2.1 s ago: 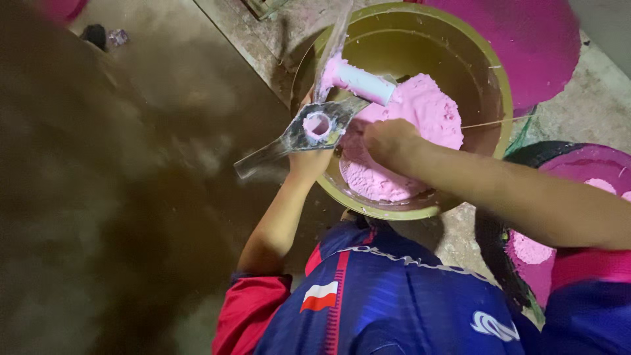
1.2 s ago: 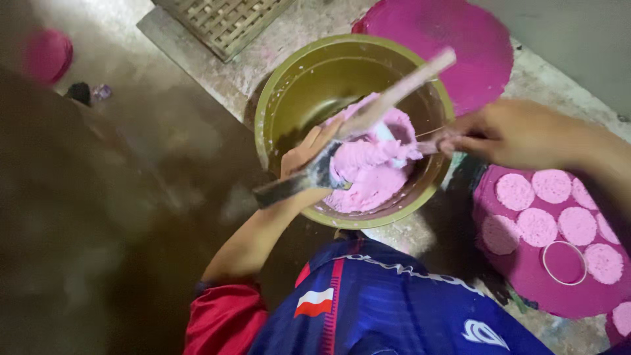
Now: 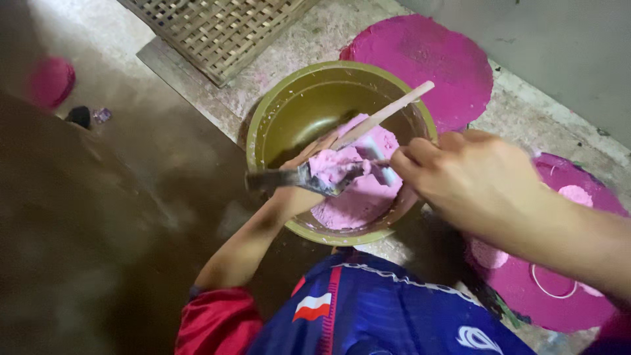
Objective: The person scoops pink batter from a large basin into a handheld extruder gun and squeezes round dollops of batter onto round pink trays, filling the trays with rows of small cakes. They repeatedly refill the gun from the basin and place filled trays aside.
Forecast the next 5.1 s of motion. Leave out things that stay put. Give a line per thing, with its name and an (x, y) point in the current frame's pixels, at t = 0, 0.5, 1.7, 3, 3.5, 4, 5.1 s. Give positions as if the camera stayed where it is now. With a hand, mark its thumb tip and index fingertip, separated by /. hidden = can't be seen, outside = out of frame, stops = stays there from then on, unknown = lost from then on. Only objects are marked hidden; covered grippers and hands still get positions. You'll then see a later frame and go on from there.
wooden extruder press with brass barrel: (327, 166) (332, 167) (259, 107) (623, 325) outside outside (621, 235)
narrow wooden-handled spatula: (377, 164) (379, 187) (342, 185) (316, 211) stops
left hand: (341, 173)/(341, 156) (335, 178)/(344, 153) (281, 130)/(286, 123) (556, 300)/(563, 245) (481, 220)/(476, 188) (616, 200)/outside (573, 165)/(581, 171)
right hand: (425, 175)/(397, 156) (362, 187)/(359, 171) (361, 193)/(350, 168) outside outside outside/(611, 332) outside/(627, 280)

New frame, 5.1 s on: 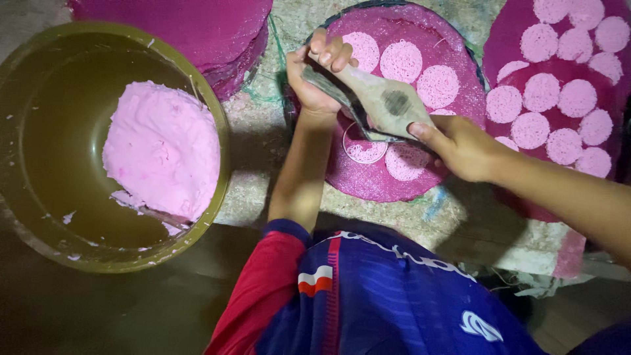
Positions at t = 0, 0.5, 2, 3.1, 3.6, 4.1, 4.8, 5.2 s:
wooden extruder press with brass barrel: (385, 106) (392, 106) (508, 131) (312, 114) (313, 105) (326, 102) (335, 99) (388, 92)
white ring mold: (365, 143) (365, 143) (319, 140) stops
left hand: (304, 50)/(315, 54) (308, 59)/(322, 61) (334, 162)/(300, 121) (183, 103)/(220, 109) (183, 79)/(222, 92) (205, 78)/(236, 90) (278, 107)/(307, 103) (305, 181)/(295, 166)
right hand: (417, 126)/(419, 144) (423, 122)/(432, 156) (563, 193)/(493, 147) (338, 128)/(375, 151) (333, 121)/(356, 128) (345, 117)/(366, 130) (366, 120)/(371, 126) (420, 127)/(403, 138)

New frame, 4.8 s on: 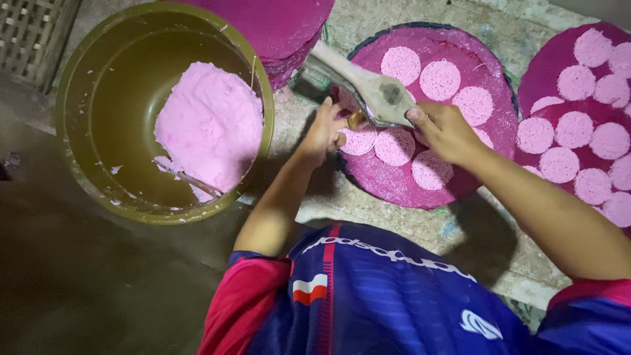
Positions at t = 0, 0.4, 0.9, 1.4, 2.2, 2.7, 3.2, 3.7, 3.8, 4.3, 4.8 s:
wooden extruder press with brass barrel: (380, 99) (429, 99) (463, 126) (467, 136) (476, 142) (486, 146) (347, 30) (270, 49) stops
white ring mold: (356, 135) (356, 135) (356, 135) (356, 135) (356, 135) (358, 137) (299, 182) (304, 165) (305, 161) (302, 173) (298, 185)
left hand: (330, 94)/(354, 97) (342, 161)/(336, 146) (338, 150)/(336, 147) (348, 156)/(344, 151) (345, 155)/(362, 139) (371, 161)/(346, 107) (314, 199)/(278, 162) (309, 175)/(304, 163) (311, 169)/(306, 159) (339, 147)/(339, 144) (347, 82)/(353, 74)
right hand: (409, 111)/(411, 121) (459, 124)/(439, 138) (490, 163)/(451, 158) (494, 176)/(456, 175) (503, 179)/(464, 179) (507, 187)/(469, 181) (347, 76)/(362, 57) (285, 53)/(288, 31) (328, 66)/(335, 45) (514, 195)/(518, 186) (513, 180)/(531, 168)

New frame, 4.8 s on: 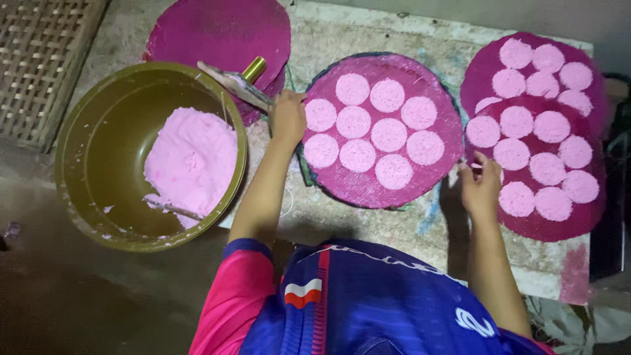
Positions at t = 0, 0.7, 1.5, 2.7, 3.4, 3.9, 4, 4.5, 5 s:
wooden extruder press with brass barrel: (242, 87) (242, 87) (242, 87) (242, 87) (242, 87) (242, 87) (244, 77) (296, 34) (365, 141)
white ring mold: (278, 200) (278, 200) (278, 200) (278, 200) (278, 200) (278, 200) (278, 200) (307, 165) (297, 154)
round pink mesh tray with cakes: (381, 131) (381, 131) (378, 130) (532, 225) (514, 202) stops
left hand: (303, 98)/(308, 91) (328, 78)/(323, 77) (325, 87)/(323, 81) (486, 174)/(488, 172) (411, 157)/(415, 145) (267, 198)/(258, 185) (263, 194)/(253, 183) (288, 160)/(283, 161) (309, 149)/(298, 107)
right hand: (462, 160)/(474, 148) (451, 136)/(463, 129) (457, 112)/(463, 113) outside (497, 216)/(496, 213) (277, 103)/(275, 82) (249, 98)/(245, 67) (278, 65)/(290, 56) (368, 161)/(370, 141)

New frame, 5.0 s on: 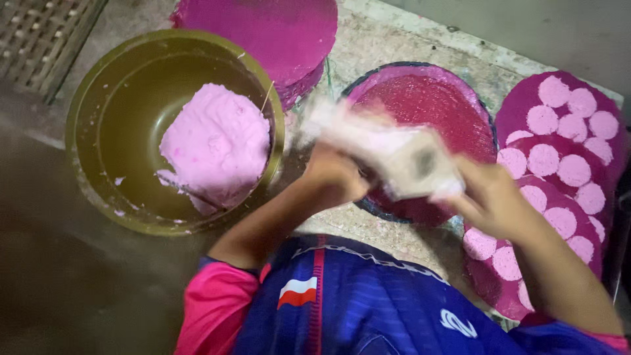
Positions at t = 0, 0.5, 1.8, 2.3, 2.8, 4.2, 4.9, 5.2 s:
wooden extruder press with brass barrel: (409, 163) (339, 296) (265, 178) (183, 179) (135, 179) (174, 172) (141, 149) (118, 129)
narrow wooden-handled spatula: (197, 195) (197, 195) hidden hidden (184, 186) (151, 142) (36, 147) (105, 183)
white ring mold: (352, 172) (365, 164) (372, 159) (356, 155) stops
left hand: (379, 175)/(376, 129) (305, 287)/(320, 270) (276, 198)/(276, 197) (218, 203)/(211, 185) (133, 174)/(117, 171) (152, 183)/(123, 145) (106, 142)/(67, 122) (92, 137)/(42, 111)
right hand: (436, 198)/(440, 176) (377, 294)/(381, 259) (355, 170)/(359, 164) (342, 152)/(347, 149) (188, 195)/(186, 174) (212, 138)/(196, 123) (140, 157)/(97, 122) (183, 174)/(149, 154)

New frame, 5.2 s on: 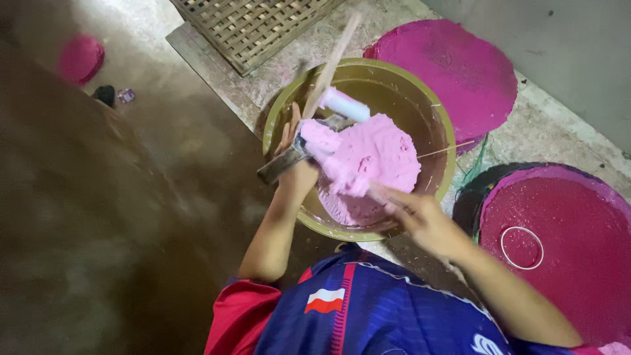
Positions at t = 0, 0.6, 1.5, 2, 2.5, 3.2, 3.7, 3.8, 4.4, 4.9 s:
wooden extruder press with brass barrel: (314, 133) (349, 151) (328, 160) (339, 155) (341, 126) (305, 108) (357, 170) (401, 194) (376, 235) (443, 230)
narrow wooden-handled spatula: (380, 193) (405, 170) (392, 184) (415, 174) (408, 156) (386, 175) stops
left hand: (330, 141)/(317, 113) (348, 159)/(330, 118) (344, 173)/(342, 142) (348, 157)/(346, 139) (357, 130)/(353, 104) (325, 115)/(314, 95) (356, 189)/(363, 185) (381, 229)/(401, 219) (380, 246)/(388, 225) (430, 202)/(453, 183)
right hand: (391, 200)/(377, 175) (412, 176)/(408, 177) (441, 202)/(423, 178) (446, 200)/(435, 181) (405, 180)/(398, 160) (337, 240)/(324, 225) (420, 168)/(411, 119) (478, 165)/(430, 119) (389, 264)/(389, 250) (533, 311)/(470, 281)

